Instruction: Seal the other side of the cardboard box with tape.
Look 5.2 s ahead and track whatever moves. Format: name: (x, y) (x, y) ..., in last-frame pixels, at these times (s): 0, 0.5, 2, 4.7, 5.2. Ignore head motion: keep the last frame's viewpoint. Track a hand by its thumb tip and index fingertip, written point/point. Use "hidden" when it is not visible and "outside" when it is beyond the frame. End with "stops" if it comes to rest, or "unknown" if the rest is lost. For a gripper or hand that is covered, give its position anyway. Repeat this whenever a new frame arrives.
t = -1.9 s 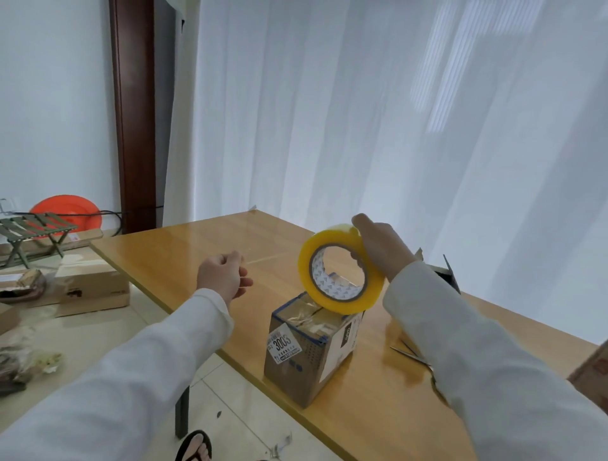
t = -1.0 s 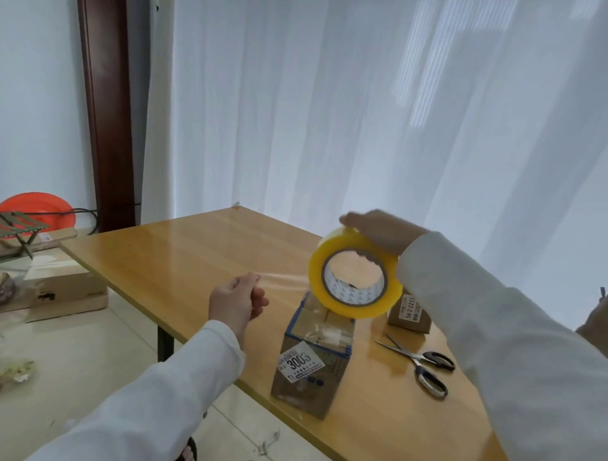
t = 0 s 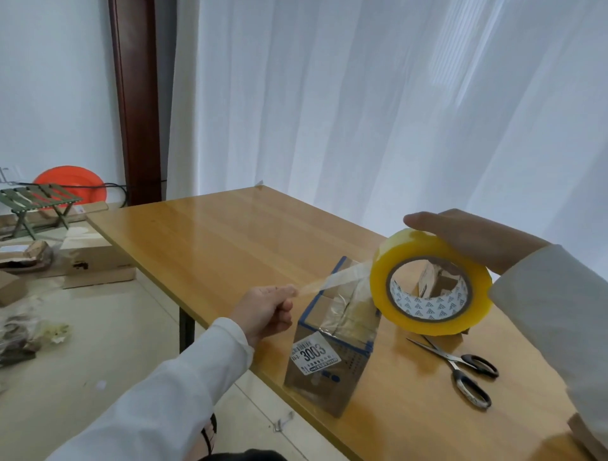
cardboard box with blue edges: (334, 338) (334, 338) (327, 341) (291, 326) (300, 321)
yellow tape roll: (430, 283) (448, 296) (417, 337) (379, 358) (375, 358)
left hand: (296, 286)/(298, 295) (299, 267)/(303, 275) (367, 323)/(335, 272) (280, 277)/(266, 284) (312, 359)/(276, 286)
right hand: (397, 217)/(412, 256) (411, 232)/(428, 268) (405, 269)/(409, 314) (354, 297)/(368, 328) (354, 294)/(361, 331)

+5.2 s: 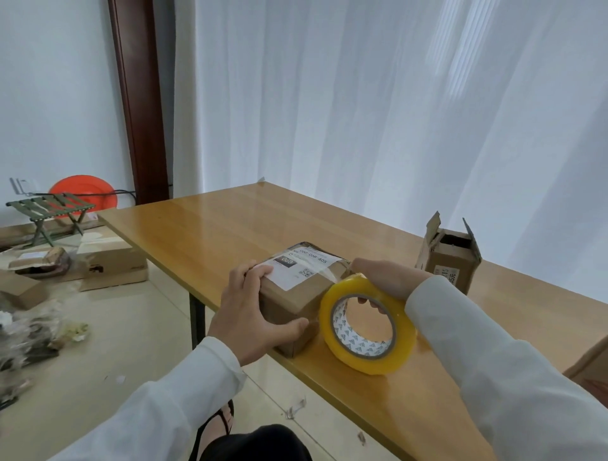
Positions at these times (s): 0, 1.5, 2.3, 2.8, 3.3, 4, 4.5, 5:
cardboard box with blue edges: (296, 293) (312, 267) (296, 256) (293, 254) (292, 261) (289, 269) (293, 273) (299, 268)
yellow tape roll: (368, 325) (348, 321) (340, 292) (337, 288) (336, 308) (336, 314) (346, 317) (356, 320)
left hand: (306, 324)/(274, 264) (310, 278)/(281, 237) (285, 225)/(258, 230) (280, 222)/(256, 232) (267, 218)/(254, 244) (275, 274)/(235, 233) (287, 288)/(258, 242) (285, 272)/(257, 240)
right hand: (346, 268)/(354, 301) (311, 250)/(331, 278) (311, 239)/(322, 279) (308, 235)/(318, 275) (303, 259)/(317, 295) (303, 263)/(316, 300) unknown

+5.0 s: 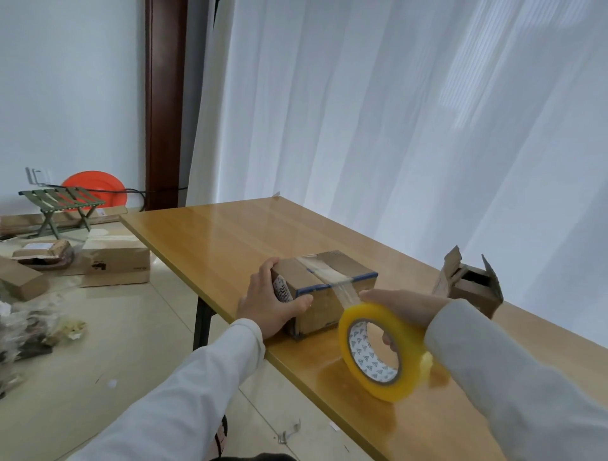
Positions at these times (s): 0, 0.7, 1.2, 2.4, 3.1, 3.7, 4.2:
cardboard box with blue edges: (324, 292) (319, 278) (325, 281) (327, 281) (319, 273) (321, 274) (318, 270)
yellow tape roll: (383, 352) (371, 338) (378, 335) (372, 331) (365, 315) (363, 324) (362, 315)
left hand: (312, 296)/(282, 259) (291, 243)/(293, 267) (308, 263)/(294, 244) (327, 297)/(286, 247) (313, 260)/(280, 252) (310, 267)/(278, 262) (307, 259)/(277, 264)
right hand: (357, 299)/(370, 335) (332, 275)/(341, 300) (352, 281)/(362, 316) (353, 277)/(355, 307) (335, 273)/(341, 293) (335, 284)/(342, 299) (349, 271)/(346, 306)

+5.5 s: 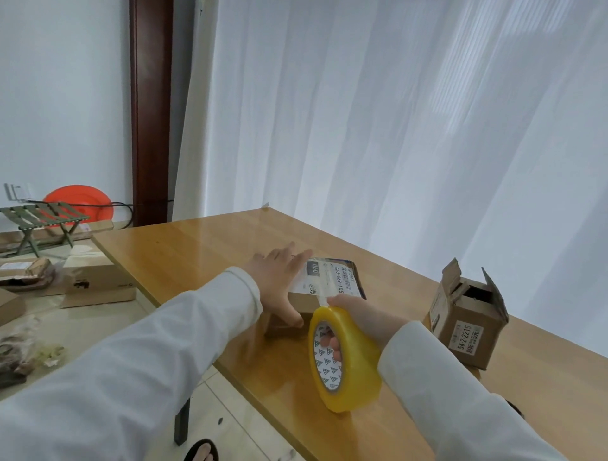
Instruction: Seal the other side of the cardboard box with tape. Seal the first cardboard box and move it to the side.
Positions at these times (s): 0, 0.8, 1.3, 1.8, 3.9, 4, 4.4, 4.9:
cardboard box with blue edges: (318, 293) (308, 303) (297, 311) (285, 319) hidden (287, 311) (273, 307) (276, 311)
yellow tape roll: (343, 358) (392, 371) (407, 339) (382, 298) (359, 357) stops
black-handled scissors: hidden hidden (473, 403) hidden (472, 404) (471, 383) (390, 294) (325, 345)
left hand: (304, 319)/(314, 245) (318, 286)/(284, 287) unknown
right hand: (324, 303)/(323, 328) (356, 307)/(369, 352) (380, 272)/(371, 308) (365, 237)/(354, 274) (475, 424)/(497, 417) (465, 404)/(482, 413) (387, 264)/(334, 328) (330, 312)/(281, 380)

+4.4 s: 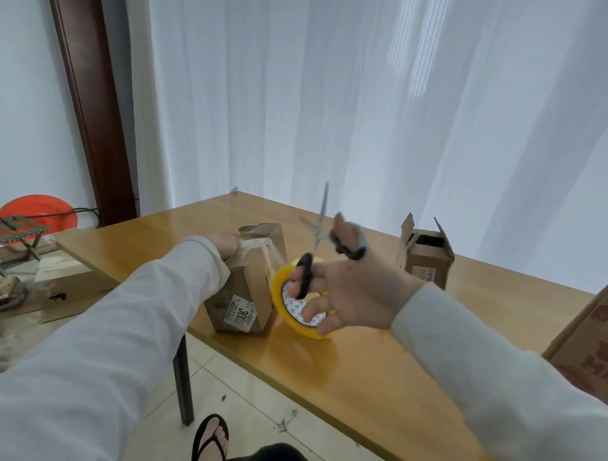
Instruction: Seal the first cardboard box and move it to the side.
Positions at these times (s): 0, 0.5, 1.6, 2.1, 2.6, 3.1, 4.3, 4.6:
cardboard box with blue edges: (246, 279) (248, 283) (243, 281) (248, 283) (250, 285) (259, 291) (259, 290) (280, 297)
yellow tape roll: (302, 299) (302, 299) (302, 299) (302, 299) (302, 299) (317, 307) (379, 328) (391, 323)
black-handled scissors: (321, 240) (285, 296) (270, 282) (338, 230) (399, 325) stops
left hand: (234, 236)/(228, 230) (235, 244)/(229, 238) (221, 241)/(222, 237) (225, 247)/(231, 233) (228, 244)/(225, 243) (241, 246)/(243, 244) (248, 237)/(238, 257) (306, 240)/(271, 250)
right hand: (328, 219)/(293, 282) (290, 271)/(256, 336) (270, 264)/(254, 302) (332, 218)/(324, 271) (366, 265)/(376, 280) (290, 262)/(288, 264) (356, 285)/(343, 287) (371, 272)/(358, 272)

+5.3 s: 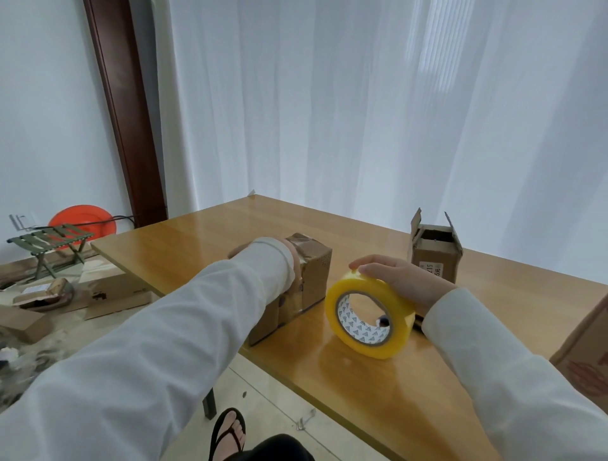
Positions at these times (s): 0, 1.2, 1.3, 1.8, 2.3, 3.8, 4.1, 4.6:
cardboard box with blue edges: (297, 285) (243, 219) stops
yellow tape roll: (370, 315) (427, 282) (421, 279) (422, 283) (423, 290) (505, 302) (504, 305) (490, 304)
left hand: (291, 293)/(272, 254) (424, 296)/(405, 265) (423, 290)/(406, 263) (414, 291)/(412, 277) (406, 291)/(405, 292) (384, 284)/(380, 275) (375, 274)/(365, 259) (248, 222)/(222, 194)
right hand: (356, 267)/(345, 268) (422, 281)/(420, 265) (427, 282)/(416, 267) (421, 282)/(411, 270) (415, 286)/(405, 276) (471, 286)/(467, 286) (448, 296)/(446, 295) (438, 293)/(440, 290)

